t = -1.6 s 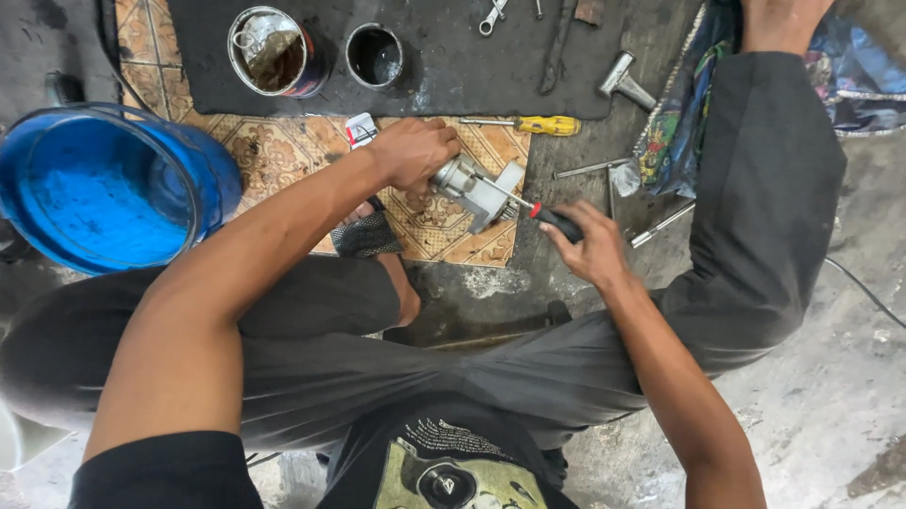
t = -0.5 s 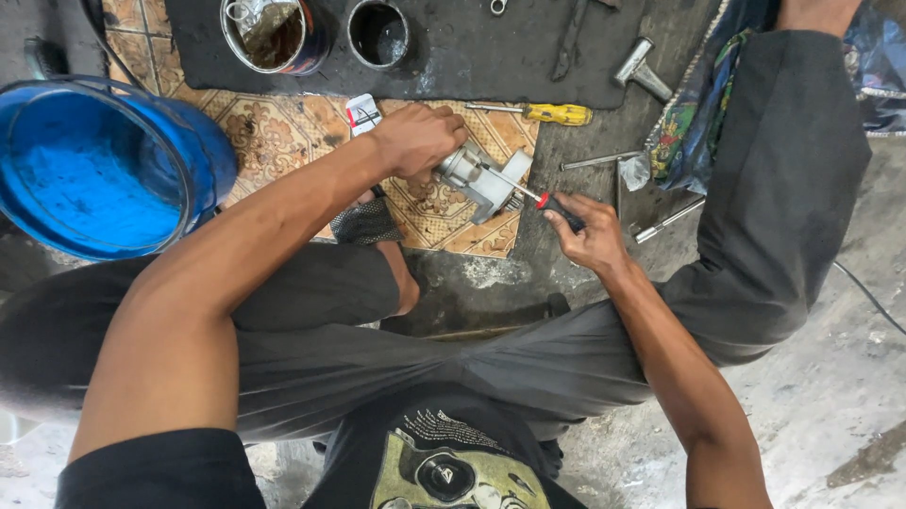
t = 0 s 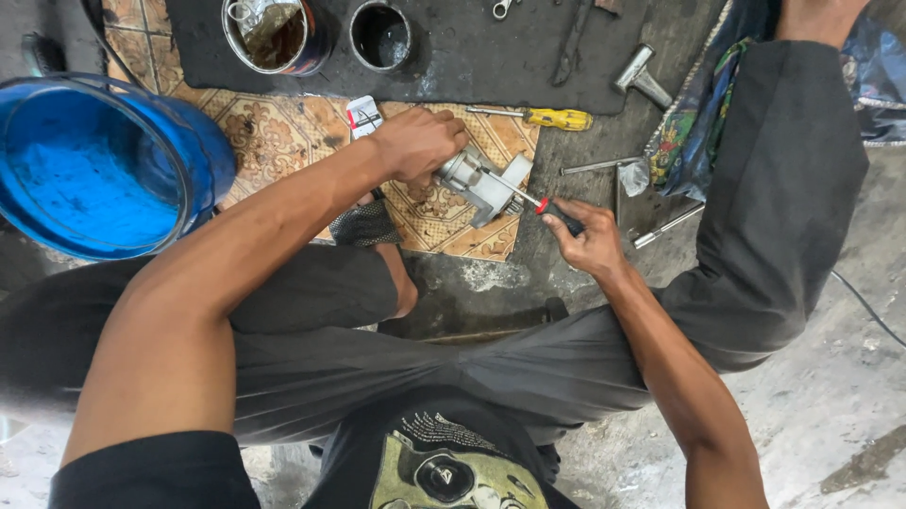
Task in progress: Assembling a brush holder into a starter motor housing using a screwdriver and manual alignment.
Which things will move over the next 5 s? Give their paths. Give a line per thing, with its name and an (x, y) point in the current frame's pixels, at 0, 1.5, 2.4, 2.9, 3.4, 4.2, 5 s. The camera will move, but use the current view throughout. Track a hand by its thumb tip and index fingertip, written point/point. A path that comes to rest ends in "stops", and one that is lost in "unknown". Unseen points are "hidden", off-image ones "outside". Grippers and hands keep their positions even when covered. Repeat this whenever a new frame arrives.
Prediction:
metal starter motor housing: (477, 181) (471, 154) (472, 161) (476, 172) stops
red and black screwdriver: (544, 206) (523, 216) (518, 211) (524, 221) (529, 214) stops
left hand: (423, 171)/(453, 140) (429, 155)/(447, 115) (426, 163)/(447, 122) (424, 163)/(448, 129) stops
right hand: (549, 218)/(550, 203) (523, 233)/(530, 213) (525, 224)/(529, 211) (515, 230)/(539, 223) (520, 225)/(544, 220) stops

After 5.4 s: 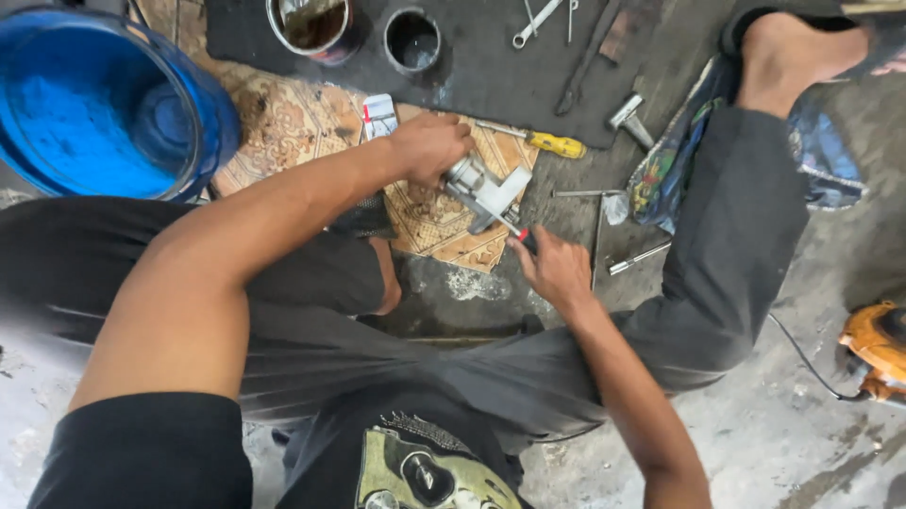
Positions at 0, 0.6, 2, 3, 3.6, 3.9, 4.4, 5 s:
metal starter motor housing: (480, 187) (479, 184) (480, 191) (479, 192) (477, 186) (473, 177) (462, 163) (469, 174)
red and black screwdriver: (522, 235) (539, 220) (540, 218) (540, 219) (623, 154) (610, 130) stops
left hand: (434, 177)/(458, 142) (435, 179)/(458, 144) (427, 182)/(458, 152) (431, 185)/(460, 158) (430, 171)/(464, 136) (433, 173)/(450, 104) (435, 168)/(450, 177) (460, 160)/(450, 156)
right hand: (512, 239)/(539, 242) (531, 230)/(551, 223) (538, 228)/(548, 208) (537, 226)/(545, 205) (612, 171)/(630, 152) (477, 177)/(514, 131) (462, 189)/(482, 149) (466, 190)/(490, 160)

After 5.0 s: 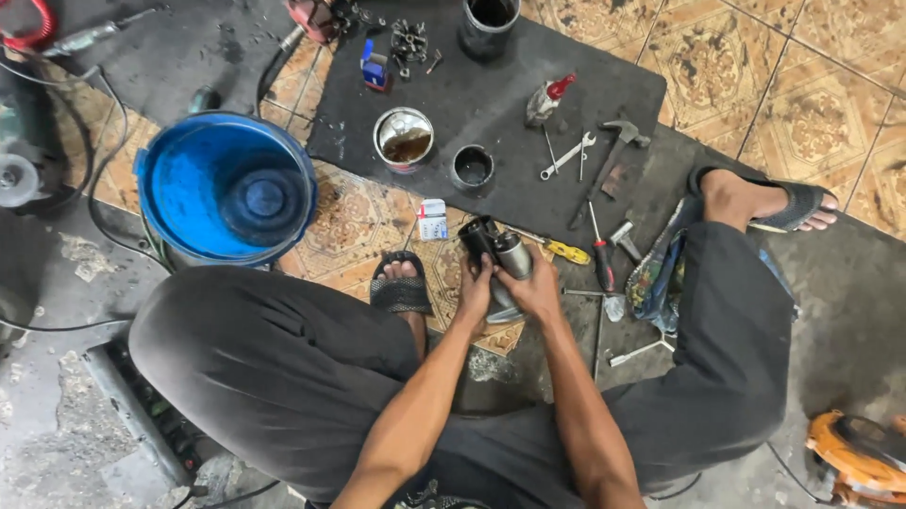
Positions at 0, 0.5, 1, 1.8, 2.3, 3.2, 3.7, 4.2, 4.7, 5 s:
metal starter motor housing: (497, 260) (511, 190) (496, 163) (498, 154) (500, 147) (504, 142) (472, 133) stops
blue patterned rag: (657, 280) (657, 280) (657, 280) (657, 280) (657, 280) (657, 280) (657, 280) (671, 259) (626, 244) (614, 245)
left hand: (492, 247)/(479, 247) (518, 197)/(476, 163) (516, 173)/(489, 107) (521, 180)/(501, 104) (517, 177)/(505, 112) (524, 171)/(512, 103) (505, 158)/(504, 157) (561, 276)/(554, 285) (553, 256)/(571, 273) (548, 254)/(562, 270)
right hand: (496, 270)/(515, 250) (502, 208)/(533, 191) (494, 162)/(521, 157) (490, 194)/(518, 168) (497, 209)/(533, 164) (493, 252)/(481, 250) (628, 251)/(637, 243) (633, 287)/(641, 277) (552, 292)/(559, 293) (556, 277)/(563, 278)

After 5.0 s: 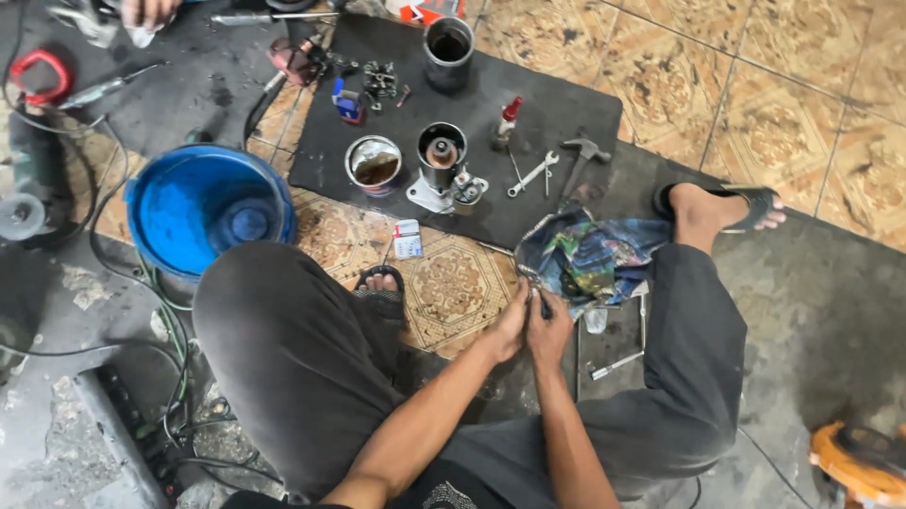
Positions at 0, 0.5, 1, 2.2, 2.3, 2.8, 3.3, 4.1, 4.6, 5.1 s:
blue patterned rag: (587, 259) (589, 254) (590, 256) (584, 250) (584, 247) (582, 246) (580, 248) (663, 268) (589, 261) (588, 264)
left hand: (525, 270)/(542, 288) (502, 255)/(528, 265) (512, 263)/(527, 273) (502, 262)/(520, 271) (502, 265)/(516, 272) (534, 293)/(528, 281) (537, 303)/(533, 296) (528, 300)/(523, 303) stops
right hand: (535, 294)/(543, 295) (550, 287)/(552, 287) (557, 285)/(560, 281) (540, 281)/(544, 278) (546, 281)/(550, 280) (553, 274)/(551, 283) (589, 276)/(595, 277) (658, 327)/(680, 307) (534, 300)/(542, 298) (543, 291)/(545, 290)

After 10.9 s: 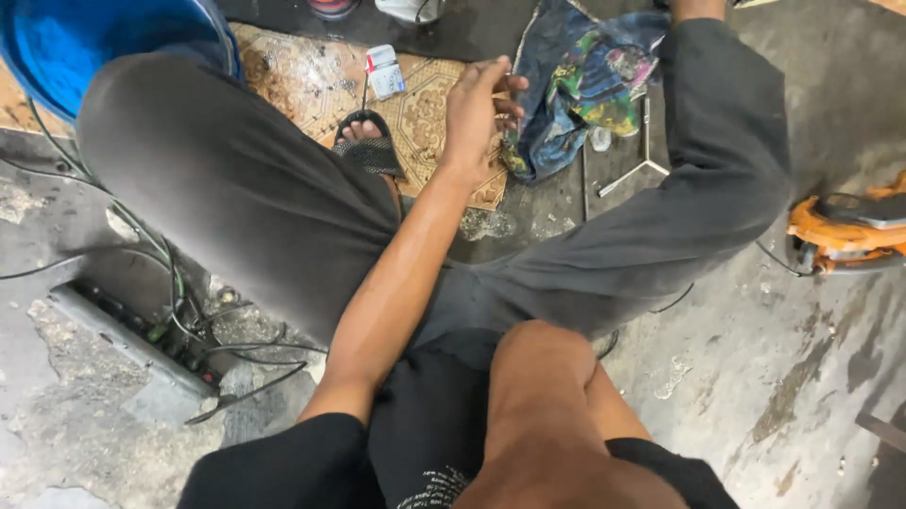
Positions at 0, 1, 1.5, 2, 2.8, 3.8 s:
round metal brush holder: hidden outside outside outside outside (696, 30)
left hand: (501, 67)/(510, 65) (424, 85)/(446, 90) (432, 108)/(454, 106) (436, 109)/(453, 99) (437, 75)/(460, 50) (639, 85)/outside
right hand: outside outside outside outside outside (710, 93)/(735, 20)

